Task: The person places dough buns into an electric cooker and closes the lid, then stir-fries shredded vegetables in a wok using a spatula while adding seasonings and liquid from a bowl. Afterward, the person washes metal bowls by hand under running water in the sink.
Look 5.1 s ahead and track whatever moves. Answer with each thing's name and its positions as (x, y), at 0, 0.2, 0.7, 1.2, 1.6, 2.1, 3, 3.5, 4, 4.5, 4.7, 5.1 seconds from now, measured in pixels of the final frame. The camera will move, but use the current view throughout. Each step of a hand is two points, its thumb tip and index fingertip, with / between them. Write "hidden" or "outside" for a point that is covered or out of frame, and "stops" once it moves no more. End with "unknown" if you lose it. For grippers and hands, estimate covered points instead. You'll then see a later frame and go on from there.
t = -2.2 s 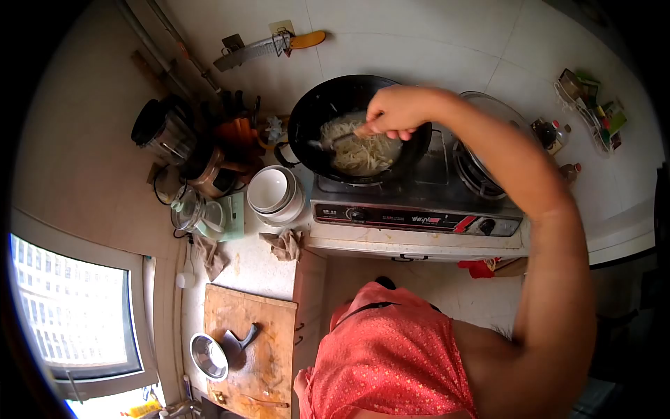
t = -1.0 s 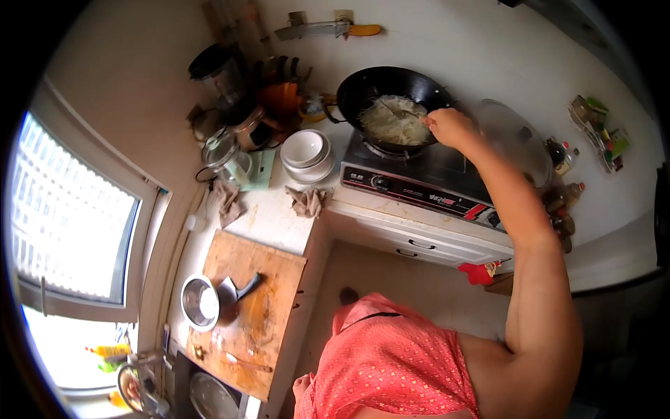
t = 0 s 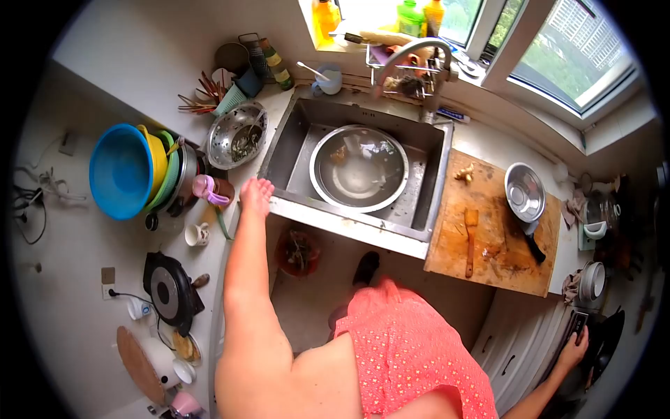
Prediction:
steel mixing bowl: (237, 134) (238, 137) (273, 133) (369, 152) (368, 149) (356, 141) (377, 146) (379, 164) (381, 148) (378, 163) (366, 157) (369, 142)
metal spoon: (252, 128) (252, 128) (295, 131) (389, 165) (385, 161) (367, 144) (405, 126) (433, 154) (451, 156) (394, 135) (408, 158) (412, 148)
left hand: (247, 175)/(251, 175) (235, 164)/(241, 163) (264, 172)/(262, 169) (342, 187)/(342, 185) (344, 186)/(343, 185) (337, 178)/(337, 174) (351, 176)/(351, 175) (347, 190)/(351, 190) (354, 179)/(354, 174) (342, 185)/(344, 182) (339, 185)/(340, 182) (350, 178)/(349, 177)
right hand: (572, 334)/(582, 324) (565, 326)/(574, 313) (502, 235)/(502, 218) (450, 138)/(450, 130) (406, 161)/(405, 155) (381, 144)/(382, 148) (421, 129)/(418, 127) (452, 163)/(449, 157) (470, 170)/(468, 162) (411, 131)/(405, 132) (423, 160)/(415, 163) (429, 158)/(423, 157)

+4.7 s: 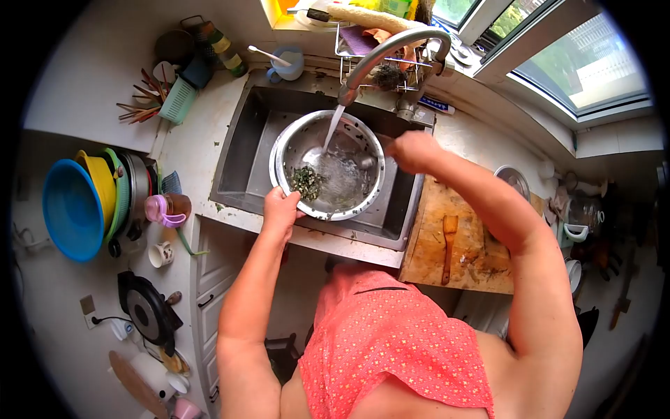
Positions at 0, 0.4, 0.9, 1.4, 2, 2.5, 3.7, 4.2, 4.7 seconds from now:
steel mixing bowl: (330, 166) (334, 145) (360, 152) (338, 146) (324, 154) (319, 163) (470, 275) (503, 300) (520, 289)
metal spoon: (379, 157) (384, 146) (364, 136) (371, 171) (376, 156) (404, 133) (516, 298) (530, 310) (541, 302)
left hand: (300, 193)/(301, 189) (312, 182)/(311, 181) (331, 186)/(331, 183) (312, 183)/(311, 181) (301, 190)/(301, 187) (292, 201)/(293, 197) (434, 276)/(436, 273) (485, 294)/(487, 290) (509, 275)/(509, 275)
right hand: (397, 162)/(388, 164) (405, 162)/(397, 158) (373, 155)/(366, 152) (388, 189)/(379, 181) (400, 161)/(400, 158) (425, 137)/(426, 136) (521, 312)/(521, 310) (530, 321)/(529, 322) (544, 311)/(544, 308)

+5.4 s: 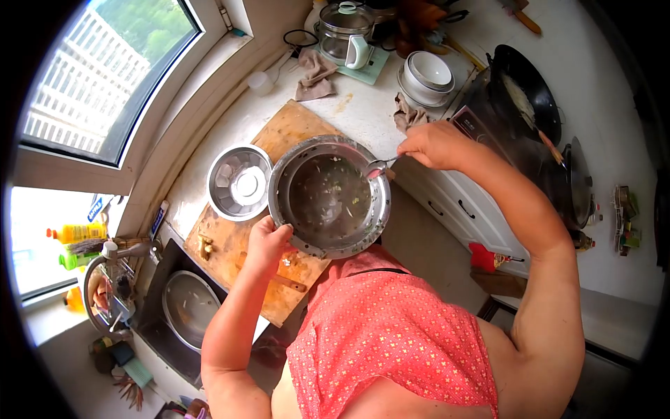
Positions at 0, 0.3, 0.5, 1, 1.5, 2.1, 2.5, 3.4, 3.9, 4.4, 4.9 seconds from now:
steel mixing bowl: (330, 196) (334, 192) (336, 190) (339, 192) (340, 190) (344, 182) (346, 183) (355, 197) (359, 200) (351, 197) (299, 197)
metal spoon: (387, 161) (360, 146) (370, 177) (352, 153) (368, 169) (360, 167) (359, 166) (391, 160) (409, 131) (411, 129) (378, 147)
left hand: (289, 227)/(293, 220) (304, 232)/(307, 226) (312, 235)/(315, 230) (322, 241)/(323, 236) (321, 238)/(322, 230) (341, 236)/(343, 234) (298, 205)/(300, 208) (309, 205)/(312, 208) (307, 206)/(310, 208) (294, 206)/(298, 207) (239, 222)/(242, 221)
right hand: (410, 150)/(401, 151) (386, 158)/(384, 157) (392, 191)/(393, 190) (376, 156)/(371, 154) (393, 179)/(391, 181) (384, 174)/(383, 174) (380, 169)/(380, 169) (419, 168)/(413, 170) (441, 133)/(434, 130) (429, 148)/(433, 148) (390, 156)/(388, 157)

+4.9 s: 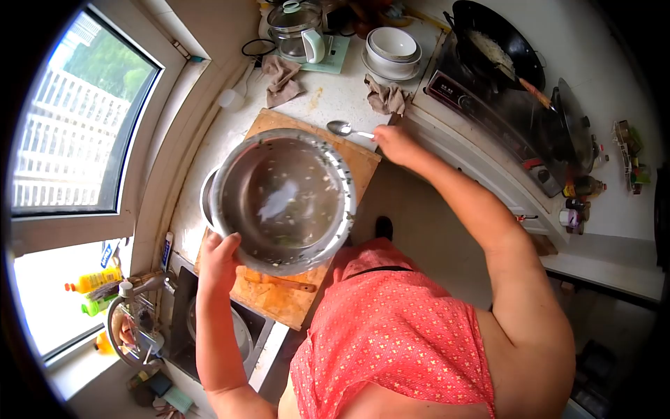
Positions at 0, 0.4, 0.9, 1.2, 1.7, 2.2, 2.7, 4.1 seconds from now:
steel mixing bowl: (283, 201) (244, 217) (283, 213) (276, 195) (288, 194) (285, 193) (281, 175) (465, 6)
metal spoon: (356, 132) (319, 161) hidden hidden hidden hidden hidden (353, 153)
left hand: (231, 238)/(234, 236) (204, 256)/(203, 257) (225, 241)/(231, 235) (232, 231)/(236, 225) (248, 226)/(255, 222) (249, 231)/(256, 226) (258, 214)/(265, 215) outside
right hand: (369, 139)/(369, 140) (339, 157)/(321, 148) (326, 147)/(295, 149) (356, 179)/(327, 177) (350, 149)/(311, 149) (374, 188)/(329, 171) (364, 186)/(338, 145) (495, 180)/(491, 165)

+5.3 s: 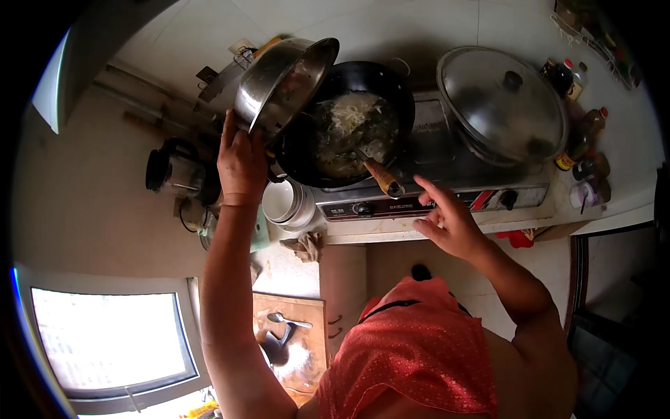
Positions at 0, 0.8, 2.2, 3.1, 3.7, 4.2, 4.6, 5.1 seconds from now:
metal spatula with wooden handle: (374, 168) (400, 108) (389, 130) hidden hidden hidden hidden hidden
steel mixing bowl: (285, 89) (222, 212) (253, 347) outside outside outside outside outside
left hand: (256, 132)/(246, 135) (223, 273)/(233, 260) (268, 382)/(270, 378) outside outside outside outside outside
right hand: (412, 220)/(410, 180) (420, 101)/(426, 88) (425, 147)/(412, 126) (285, 403)/(276, 402) (255, 408)/(241, 411) outside (290, 414)/(281, 410) outside

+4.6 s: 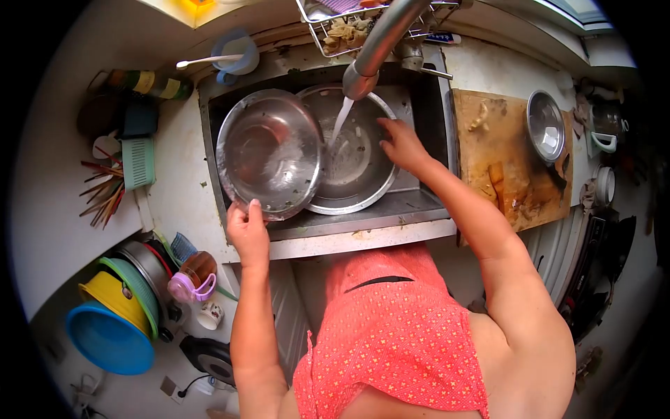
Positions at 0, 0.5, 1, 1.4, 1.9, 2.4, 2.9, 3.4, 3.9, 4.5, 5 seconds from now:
steel mixing bowl: (270, 155) (301, 141) (306, 127) (312, 133) (312, 144) (313, 134) (311, 138) (313, 151) (321, 151) (328, 156) (373, 143)
left hand: (253, 203)/(257, 212) (289, 186)/(286, 184) (287, 169)/(289, 172) (285, 164)/(286, 173) (279, 165)/(279, 168) (297, 171)/(303, 182) (286, 176)/(286, 172) (293, 177)/(289, 172) (296, 181)/(292, 175) (299, 188)/(299, 186) (336, 106)/(332, 90)
right hand: (383, 145)/(379, 120) (319, 159)/(311, 155) (301, 193)/(288, 170) (307, 196)/(297, 173) (347, 178)/(338, 174) (305, 193)/(294, 177) (342, 178)/(328, 171) (320, 183)/(313, 172) (318, 188)/(301, 177) (366, 157)/(372, 154) (388, 141)/(376, 121)

